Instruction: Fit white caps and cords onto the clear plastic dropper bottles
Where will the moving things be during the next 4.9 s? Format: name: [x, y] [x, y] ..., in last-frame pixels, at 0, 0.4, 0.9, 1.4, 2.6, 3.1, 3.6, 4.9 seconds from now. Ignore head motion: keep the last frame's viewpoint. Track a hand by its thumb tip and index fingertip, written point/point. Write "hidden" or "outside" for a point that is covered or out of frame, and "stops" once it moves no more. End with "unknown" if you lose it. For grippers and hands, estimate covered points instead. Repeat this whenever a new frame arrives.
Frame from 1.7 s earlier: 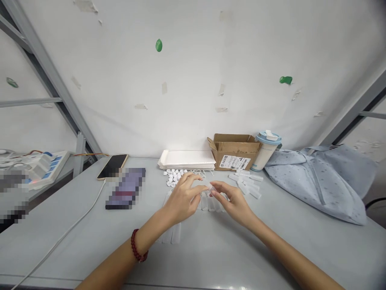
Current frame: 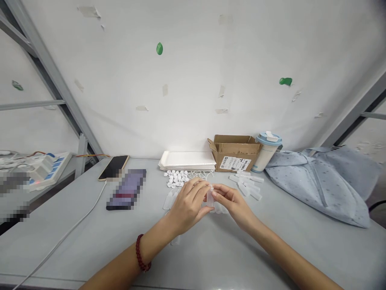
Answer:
clear plastic dropper bottle: [210, 197] [210, 198] [211, 198] [210, 200] [209, 200] [191, 235] [186, 237] [185, 233]
left hand: [213, 207]/[214, 188] [214, 207]/[213, 189] [215, 209]/[212, 192] [217, 212]/[213, 189] [215, 209]/[214, 189] [195, 254]/[198, 223] [188, 253]/[193, 229] [200, 180]/[206, 182]
right hand: [212, 191]/[204, 186] [214, 191]/[205, 188] [213, 192]/[204, 190] [213, 193]/[204, 191] [212, 193]/[204, 193] [196, 230]/[194, 237] [194, 238]/[192, 243] [234, 181]/[229, 179]

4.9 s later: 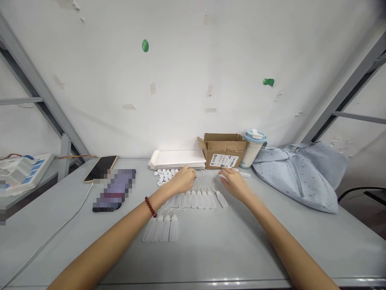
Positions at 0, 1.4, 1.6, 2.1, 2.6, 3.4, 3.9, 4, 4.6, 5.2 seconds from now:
clear plastic dropper bottle: hidden hidden hidden hidden [228, 175] [202, 195] [202, 193] stops
left hand: [190, 178]/[196, 180] [174, 179]/[182, 170] [175, 180]/[184, 172] [176, 181]/[186, 172] [182, 178]/[185, 179] [193, 188]/[197, 189] [194, 189]/[199, 189] [194, 189]/[199, 188] [193, 187]/[196, 186] [195, 189]/[197, 185]
right hand: [223, 178]/[219, 176] [224, 203]/[215, 187] [223, 204]/[214, 187] [223, 200]/[216, 184] [223, 174]/[214, 167] [200, 198]/[202, 198] [200, 196]/[203, 197] [200, 196]/[201, 196] [199, 197]/[193, 183] [200, 196]/[198, 183]

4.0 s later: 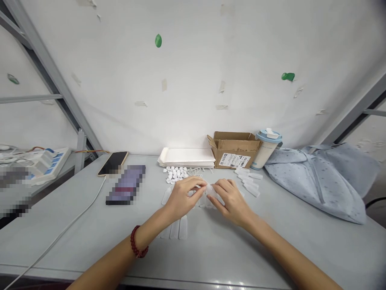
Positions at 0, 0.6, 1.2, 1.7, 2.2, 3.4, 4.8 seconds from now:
clear plastic dropper bottle: [211, 192] [210, 192] [210, 189] [212, 188] [211, 190] [192, 228] [192, 227]
left hand: [204, 188]/[210, 188] [204, 186]/[206, 185] [205, 188]/[207, 183] [209, 193]/[212, 181] [212, 200]/[214, 181] [191, 247]/[196, 222] [199, 181]/[204, 181]
right hand: [210, 195]/[211, 195] [209, 196]/[204, 181] [211, 196]/[208, 181] [213, 188]/[210, 183] [215, 187]/[206, 183] [202, 234]/[203, 243] [236, 194]/[246, 202]

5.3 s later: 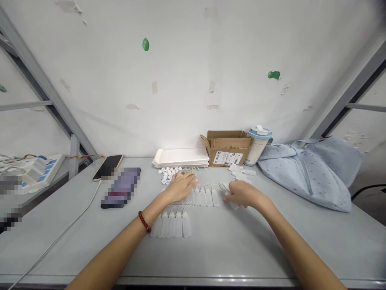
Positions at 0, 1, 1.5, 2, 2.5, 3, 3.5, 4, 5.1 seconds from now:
clear plastic dropper bottle: [231, 201] [225, 183] [223, 189] [222, 198] [224, 199] [225, 197] [225, 198] [225, 198] [222, 197]
left hand: [197, 180]/[198, 180] [189, 168]/[195, 168] [182, 171]/[187, 171] stops
right hand: [229, 199]/[238, 205] [219, 180]/[221, 181] [223, 187]/[226, 194] [220, 194]/[227, 200] [225, 196]/[231, 202] [223, 195]/[230, 198] [223, 197]/[220, 189] [222, 196]/[219, 189] [219, 188]/[226, 195]

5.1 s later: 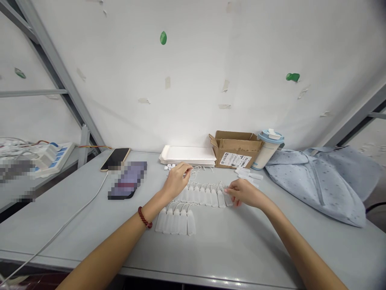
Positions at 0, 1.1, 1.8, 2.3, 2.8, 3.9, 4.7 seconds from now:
clear plastic dropper bottle: [229, 191] [215, 182] [215, 190] [214, 188] [214, 191] [209, 212] [198, 226]
left hand: [189, 171]/[194, 171] [203, 178]/[202, 177] [207, 188]/[215, 187] [207, 186]/[215, 187] [221, 204]/[220, 182] [211, 226]/[212, 210] [201, 242]/[197, 225]
right hand: [225, 190]/[233, 198] [217, 187]/[217, 184] [214, 193]/[212, 185] [215, 192]/[213, 182] [217, 185]/[209, 188] [208, 206]/[210, 212] [205, 230]/[209, 232]

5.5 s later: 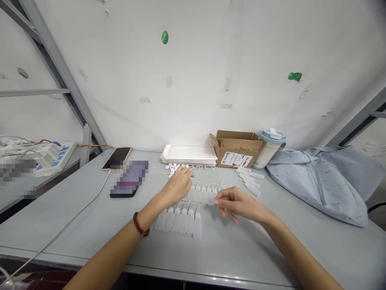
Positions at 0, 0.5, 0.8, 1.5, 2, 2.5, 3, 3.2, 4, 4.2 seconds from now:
clear plastic dropper bottle: [253, 189] [253, 189] [250, 187] [222, 186] [218, 189] stops
white cap with cord: hidden hidden hidden [202, 179] [208, 185] [210, 185] stops
left hand: [189, 179]/[196, 178] [194, 178]/[198, 178] [190, 174]/[196, 169] [208, 181]/[208, 180] [214, 187]/[212, 187] [212, 185]/[211, 188] [212, 187]/[212, 187] [213, 187]/[213, 185] [215, 190]/[211, 192] [216, 191]/[213, 191]
right hand: [215, 202]/[218, 210] [253, 186]/[253, 184] [251, 190]/[251, 189] [220, 187]/[218, 182] [218, 191]/[215, 186] [217, 193]/[213, 186] [217, 193]/[213, 186] [217, 194]/[214, 187] [215, 197]/[213, 187] [217, 193]/[214, 186]

